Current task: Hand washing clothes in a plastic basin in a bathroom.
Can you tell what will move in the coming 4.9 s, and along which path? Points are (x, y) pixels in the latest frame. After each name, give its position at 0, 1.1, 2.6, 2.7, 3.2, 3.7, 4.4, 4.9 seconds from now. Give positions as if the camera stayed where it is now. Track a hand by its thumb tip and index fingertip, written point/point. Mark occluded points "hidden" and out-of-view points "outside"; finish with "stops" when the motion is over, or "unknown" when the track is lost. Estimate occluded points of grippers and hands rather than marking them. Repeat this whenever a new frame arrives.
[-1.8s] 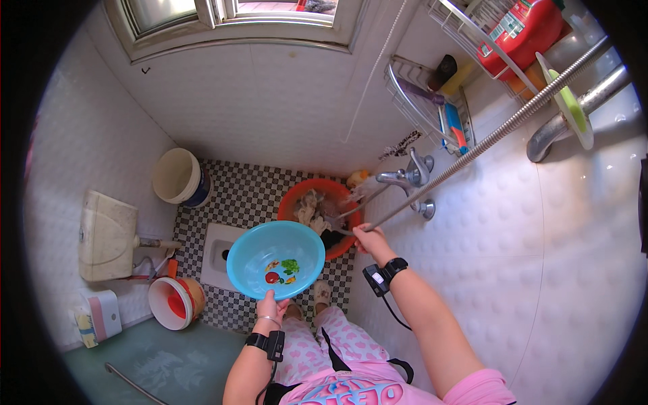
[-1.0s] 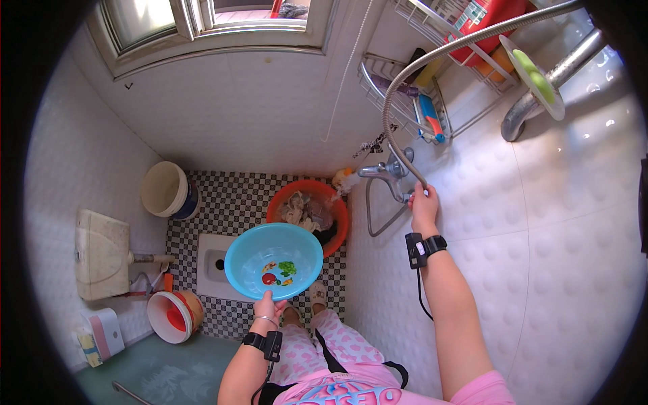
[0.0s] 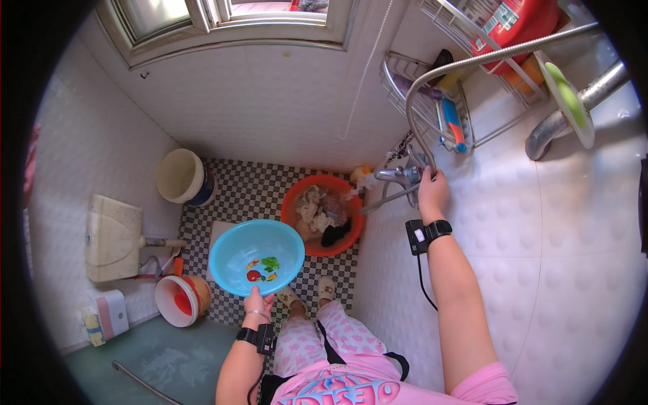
blue plastic basin: (256, 258) (258, 246) (268, 265) (266, 266) (256, 298) (247, 295) stops
metal shower hose: (410, 106) (409, 107) (436, 176) stops
left hand: (256, 283)/(260, 284) (258, 269)/(259, 271) (271, 288)/(274, 288) (271, 289)/(274, 289) (262, 318)/(267, 317) (262, 313)/(263, 318) (304, 249)/(301, 250) (282, 251)/(281, 252)
right hand: (430, 166)/(431, 168) (421, 168)/(423, 163) (364, 236)/(371, 236) (361, 238)/(369, 237) (289, 307)/(295, 302) (305, 299)/(310, 296) (320, 254)/(324, 250) (324, 225)/(326, 226)

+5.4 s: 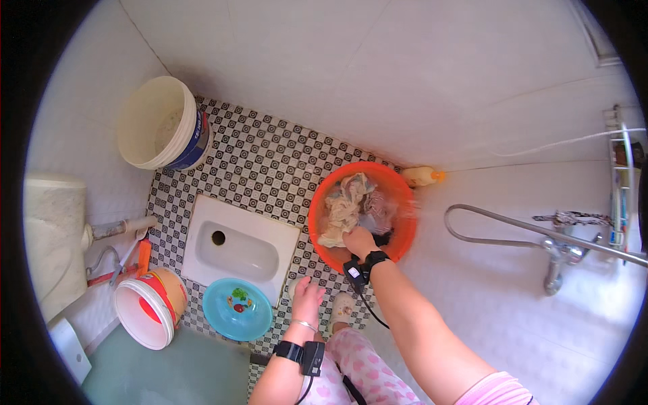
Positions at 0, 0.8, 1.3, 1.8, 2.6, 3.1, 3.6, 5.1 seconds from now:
small white garment: (339, 235) (477, 226) (482, 227) (484, 228) (485, 231) (470, 230) (488, 241) (455, 273)
left hand: (315, 282)/(309, 274) (472, 222)/(474, 219) (477, 229)/(471, 219) (493, 209)/(489, 208) (485, 231)/(479, 224) (498, 231)/(494, 221) (466, 235)/(459, 221) (479, 275)/(478, 262)
right hand: (341, 232)/(349, 234) (495, 225)/(486, 219) (492, 237)/(491, 224) (485, 241)/(483, 226) (491, 233)/(491, 220) (481, 250)/(477, 233) (514, 234)/(502, 222) (454, 278)/(452, 259)

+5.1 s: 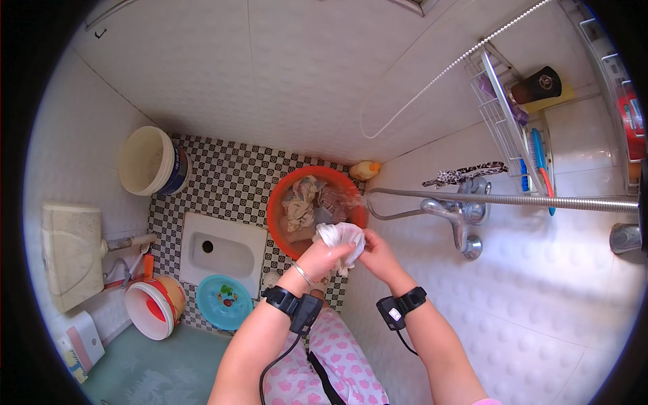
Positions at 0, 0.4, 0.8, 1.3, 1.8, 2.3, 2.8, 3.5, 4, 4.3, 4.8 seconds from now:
metal shower hose: (461, 196) (461, 196) (461, 196) (461, 196) (463, 199) (460, 196) (464, 198) (471, 204) stops
small white garment: (342, 241) (351, 242) (347, 229) (369, 237) (355, 229) (350, 245) (362, 236) (378, 203) (392, 204) (374, 194) (391, 201)
left hand: (353, 240)/(357, 230) (351, 246)/(353, 240) (356, 230)/(362, 220) (373, 247)/(375, 235) (372, 242)/(369, 238) (368, 251)/(366, 239) (377, 246)/(378, 236) (396, 210)/(391, 195) (388, 210)/(384, 190) (394, 206)/(387, 185) (407, 212)/(398, 192)
right hand: (351, 248)/(349, 232) (377, 242)/(376, 236) (365, 259)/(367, 229) (388, 240)/(379, 229) (398, 220)/(398, 219) (396, 259)/(395, 266) (410, 253)/(399, 258) (406, 219)/(403, 214) (409, 219)/(414, 216) (411, 222)/(411, 211) (411, 220)/(410, 207)

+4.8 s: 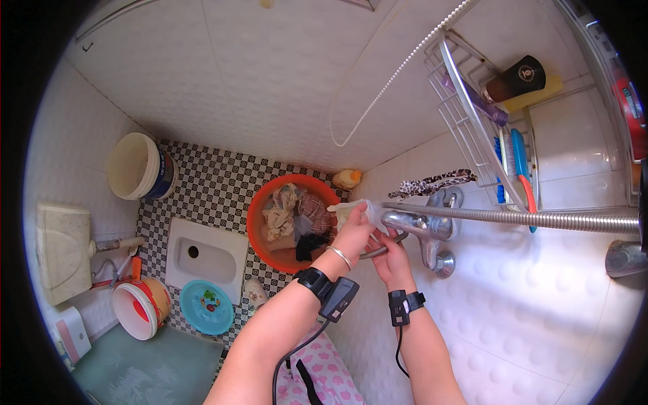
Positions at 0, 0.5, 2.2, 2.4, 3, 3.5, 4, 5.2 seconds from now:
metal shower hose: (456, 213) (452, 212) (389, 152) (389, 152) (389, 152) (389, 152) (389, 152) hidden
small white garment: (359, 213) (350, 226) (322, 268) (295, 297) (272, 326) (253, 302) (276, 301) (278, 314)
orange plastic basin: (297, 223) (297, 223) (297, 223) (297, 223) (297, 223) (295, 227) (291, 256) (279, 308)
left hand: (375, 224)/(369, 202) (369, 236)/(364, 227) (319, 260)/(324, 245) (290, 289)/(295, 275) (264, 311)/(269, 313) (248, 293)/(255, 291) (273, 299)/(278, 292) (256, 318)/(262, 314)
right hand: (382, 232)/(383, 219) (374, 238)/(373, 228) (364, 295)/(385, 254) (334, 328)/(359, 297) (301, 320)/(309, 303) (290, 268)/(291, 258) (287, 290)/(288, 283) (284, 318)/(287, 313)

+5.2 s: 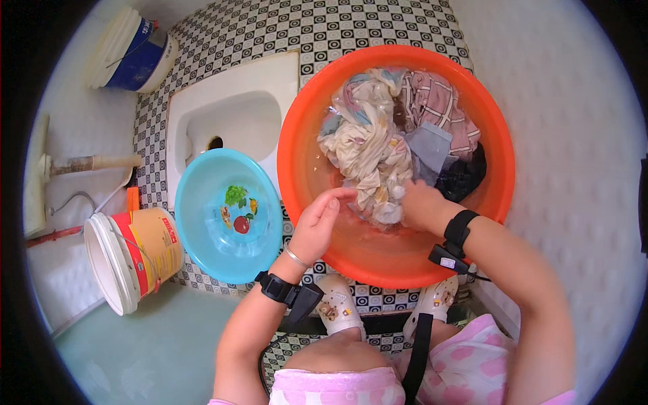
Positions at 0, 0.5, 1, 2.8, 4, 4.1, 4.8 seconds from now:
small white garment: (390, 202) (393, 228) (339, 186) (376, 168) (376, 179) (377, 180) (430, 184)
left hand: (337, 197)/(352, 191) (321, 183)/(357, 174) (328, 160)/(356, 148) (362, 162)/(363, 154) (365, 169)/(392, 157) (371, 172)/(394, 163) (394, 202)/(389, 178)
right hand: (406, 206)/(409, 196) (420, 218)/(421, 213) (340, 196)/(343, 188) (387, 152)/(389, 146) (387, 192)/(381, 183) (377, 196)/(381, 191) (457, 150)/(434, 142)

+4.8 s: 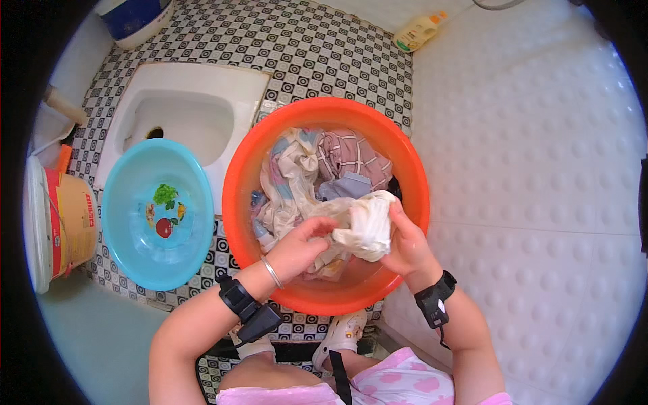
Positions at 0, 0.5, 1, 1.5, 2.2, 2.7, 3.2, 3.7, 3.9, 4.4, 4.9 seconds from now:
small white garment: (362, 225) (340, 224) (328, 210) (323, 196) (336, 217) (393, 243) (368, 210) (319, 217) (341, 204) (370, 139) (324, 173)
pile of wet clothes: (318, 185) (318, 185) (318, 185) (318, 185) (318, 185) (318, 185) (318, 185) (321, 196) (323, 195) (328, 211) (309, 227)
left hand: (326, 235)/(324, 214) (312, 215)/(317, 209) (261, 172)/(278, 174) (244, 167)/(265, 159) (259, 183)/(280, 180) (342, 223)/(355, 200) (311, 216)/(309, 195) (290, 251)/(286, 239) (308, 189)/(303, 168) (331, 217)/(337, 209) (300, 300)/(302, 295)
right hand: (393, 201)/(375, 191) (373, 228)/(362, 191) (383, 227)/(375, 197) (424, 189)/(421, 189) (418, 204)/(414, 193) (440, 229)/(430, 222) (418, 223)/(411, 208) (323, 233)/(328, 218) (361, 198)/(364, 196) (373, 139)/(379, 136) (332, 181)/(334, 177)

